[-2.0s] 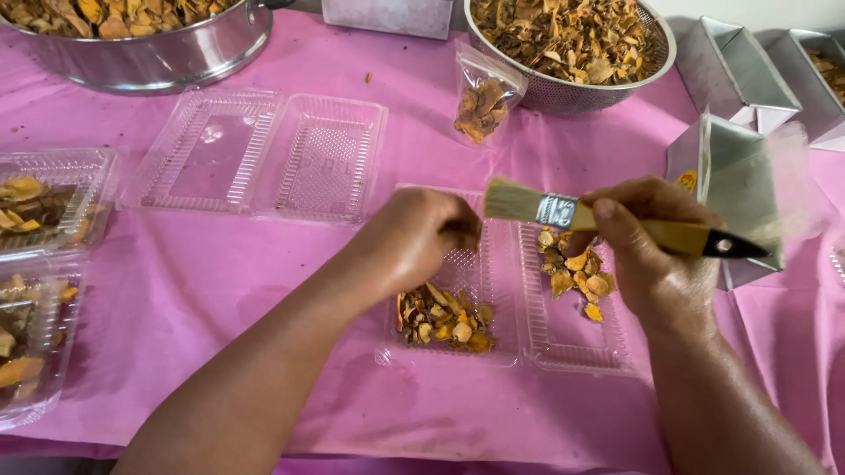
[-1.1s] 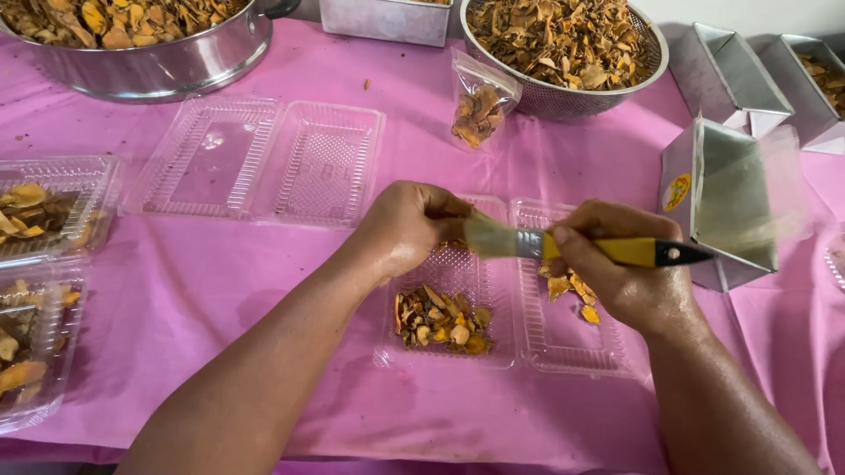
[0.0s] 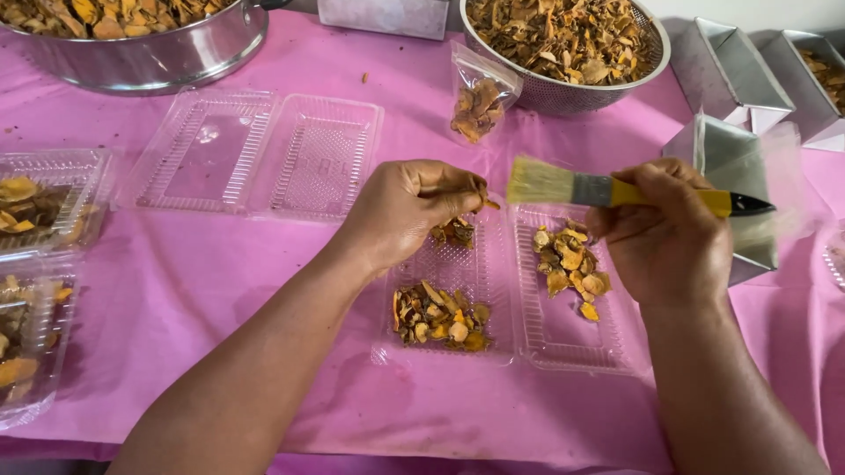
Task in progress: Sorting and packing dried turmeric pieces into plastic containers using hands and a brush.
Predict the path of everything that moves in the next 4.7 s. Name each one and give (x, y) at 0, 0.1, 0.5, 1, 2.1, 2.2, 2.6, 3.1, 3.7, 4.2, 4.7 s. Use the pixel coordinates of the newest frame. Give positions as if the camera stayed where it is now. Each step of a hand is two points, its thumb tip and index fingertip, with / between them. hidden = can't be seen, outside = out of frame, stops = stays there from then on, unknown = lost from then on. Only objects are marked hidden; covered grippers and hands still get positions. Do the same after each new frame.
yellow-handled paintbrush: (636, 194) (605, 215) (633, 196) (645, 187) (612, 210) (610, 211) (590, 227) (533, 276) (556, 263) (533, 261) (567, 281)
orange dried turmeric slice: hidden hidden hidden hidden hidden hidden (468, 279) (487, 262) (484, 250) (501, 253) hidden
left hand: (476, 208)/(483, 185) (474, 210)/(483, 194) (462, 212)/(470, 196) (467, 245)/(477, 250) (464, 279)/(479, 248) (461, 290)/(482, 248) (462, 280)/(484, 246) (483, 263)/(495, 232) (486, 254)/(493, 224) (492, 264)/(501, 246) (469, 232)/(473, 226)
right hand: (643, 178)/(634, 189) (588, 204)/(583, 218) (601, 173)/(598, 178) (625, 165)/(613, 172) (576, 187)/(565, 198) (578, 185)/(570, 200) (555, 217)/(549, 212) (493, 272)/(483, 257) (514, 256)/(515, 253) (523, 247)/(508, 259) (523, 278)/(519, 273)

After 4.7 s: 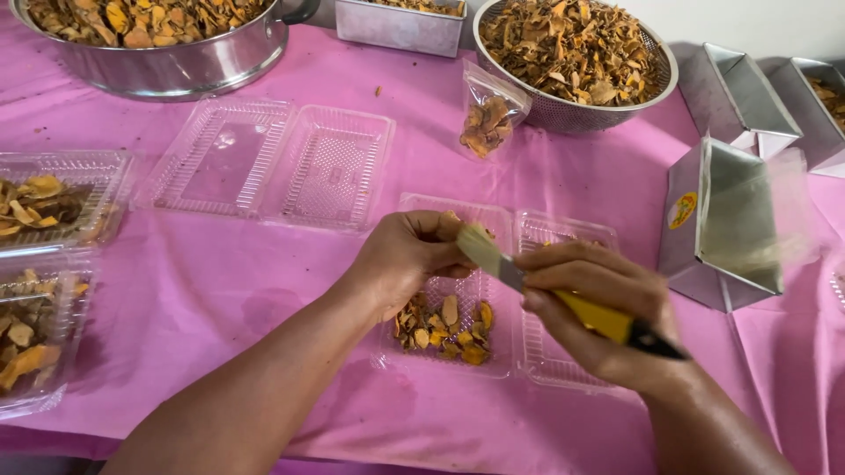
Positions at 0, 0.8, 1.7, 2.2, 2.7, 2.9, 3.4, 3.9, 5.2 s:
yellow-handled paintbrush: (568, 297) (594, 281) (637, 220) (630, 226) (619, 235) (623, 235) (618, 240) (612, 241) (586, 260)
left hand: (474, 246)/(478, 240) (474, 243)/(477, 232) (468, 241)/(478, 238) (464, 260)/(464, 271) (479, 291)/(477, 302) (474, 280)/(478, 271) (490, 338)/(487, 317) (478, 344)/(474, 328) (444, 282)/(451, 238)
right hand: (525, 292)/(521, 288) (546, 275)/(542, 275) (595, 201)/(601, 205) (591, 206)/(596, 211) (587, 210)/(591, 216) (587, 213)/(593, 219) (579, 216)/(586, 222) (574, 215)/(582, 225) (541, 255)/(539, 257)

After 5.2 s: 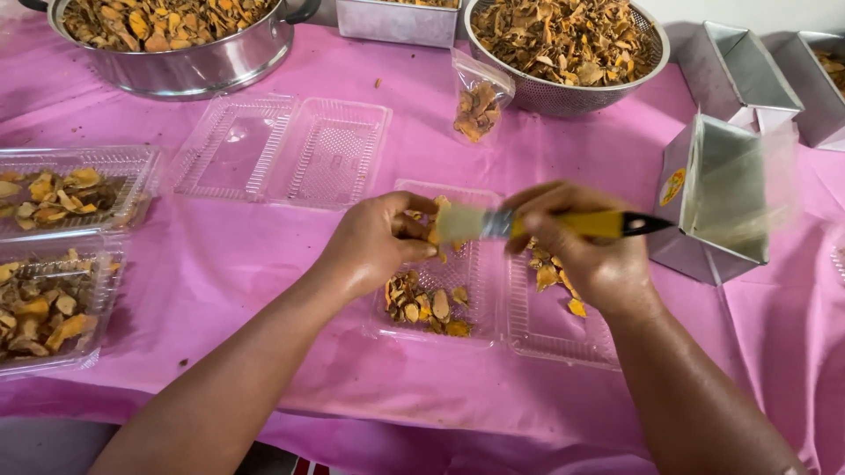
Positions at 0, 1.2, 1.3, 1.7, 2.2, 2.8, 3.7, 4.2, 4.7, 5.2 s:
yellow-handled paintbrush: (554, 224) (602, 189) (597, 191) (543, 239) (576, 202) (556, 220) (566, 219) (530, 260) (531, 271) (534, 256)
left hand: (429, 252)/(436, 212) (442, 290)/(442, 312) (431, 302)/(441, 311) (447, 245)/(457, 227) (443, 206)/(450, 186) (444, 287)/(450, 283) (431, 301)/(427, 315) (427, 245)/(424, 234) (432, 239)/(430, 233) (437, 248)/(435, 240)
right hand: (513, 222)/(512, 224) (573, 175)/(577, 187) (569, 176)/(567, 187) (497, 245)/(504, 240) (535, 188)/(540, 195) (523, 205)/(527, 211) (532, 200)/(535, 211) (499, 257)/(496, 276) (492, 271)/(500, 292) (499, 250)/(505, 267)

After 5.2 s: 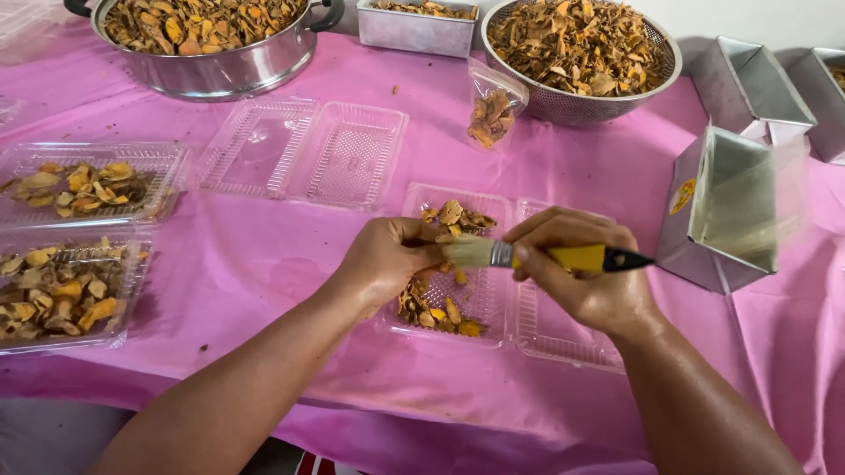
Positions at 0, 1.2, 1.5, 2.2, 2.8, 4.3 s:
yellow-handled paintbrush: (545, 257) (579, 218) (590, 218) (596, 210) (577, 222) (546, 227)
left hand: (450, 250)/(448, 243) (442, 254)/(449, 253) (458, 258)/(467, 249) (463, 212)/(472, 201) (477, 338)/(477, 347) (468, 333)/(468, 359)
right hand: (511, 251)/(516, 268) (552, 204)/(550, 211) (553, 204)/(553, 213) (561, 196)/(560, 208) (540, 212)/(540, 219) (530, 224)/(532, 223)

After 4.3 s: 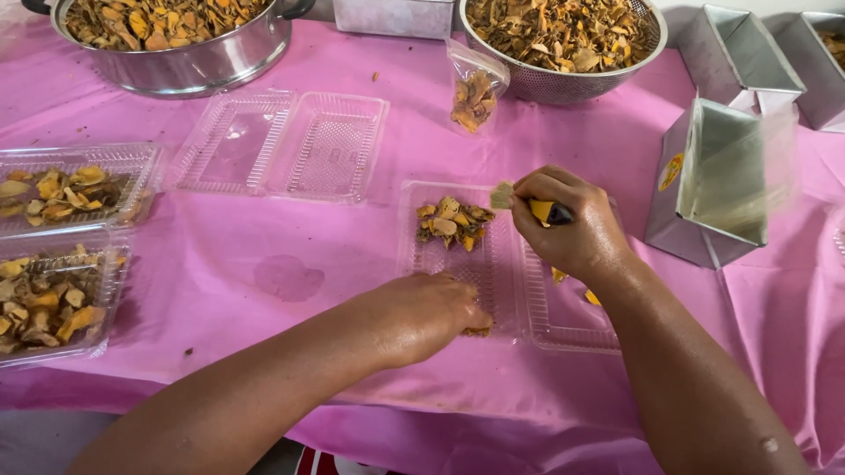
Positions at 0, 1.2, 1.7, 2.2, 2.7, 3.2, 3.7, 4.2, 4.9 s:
yellow-handled paintbrush: (531, 206) (558, 196) (567, 228) (534, 244) (607, 170) (595, 178) (586, 179) (611, 178) (577, 200)
yellow dried turmeric slice: hidden (471, 305) (447, 233) (445, 210) (462, 207) (480, 204) stops
pale dried turmeric slice: hidden hidden hidden hidden hidden hidden hidden (464, 245) (444, 242)
left hand: (457, 317)/(458, 343) (468, 295)/(479, 299) (444, 228)/(443, 217) (438, 204)/(435, 194) (457, 188)/(476, 184) (432, 313)/(464, 325) (450, 320)/(441, 301) (462, 256)/(482, 227) (443, 229)/(443, 201)
right hand: (515, 205)/(516, 203) (524, 189)/(524, 194) (527, 228)/(529, 244) (490, 249)/(502, 274) (571, 152)/(561, 157) (558, 161)/(549, 166) (550, 163)/(544, 169) (579, 160)/(579, 175) (543, 185)/(532, 199)

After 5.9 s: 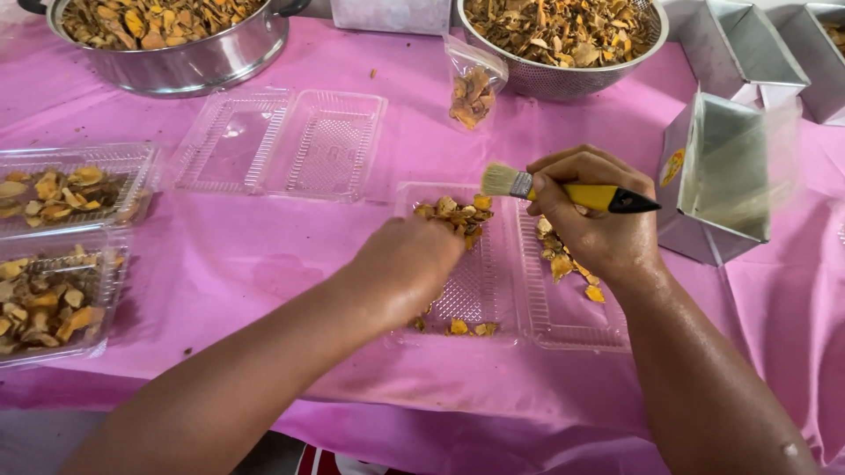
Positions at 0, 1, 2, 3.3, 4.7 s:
yellow-handled paintbrush: (569, 193) (562, 198) (565, 201) (565, 200) (597, 224)
left hand: (435, 266)/(438, 276) (416, 326)/(424, 330) (439, 313)/(432, 338) (440, 320)/(443, 331) (447, 256)/(454, 244)
right hand: (527, 180)/(532, 186) (523, 185)/(527, 192) (527, 182)/(530, 195) (525, 186)/(529, 195) (555, 212)/(554, 222)

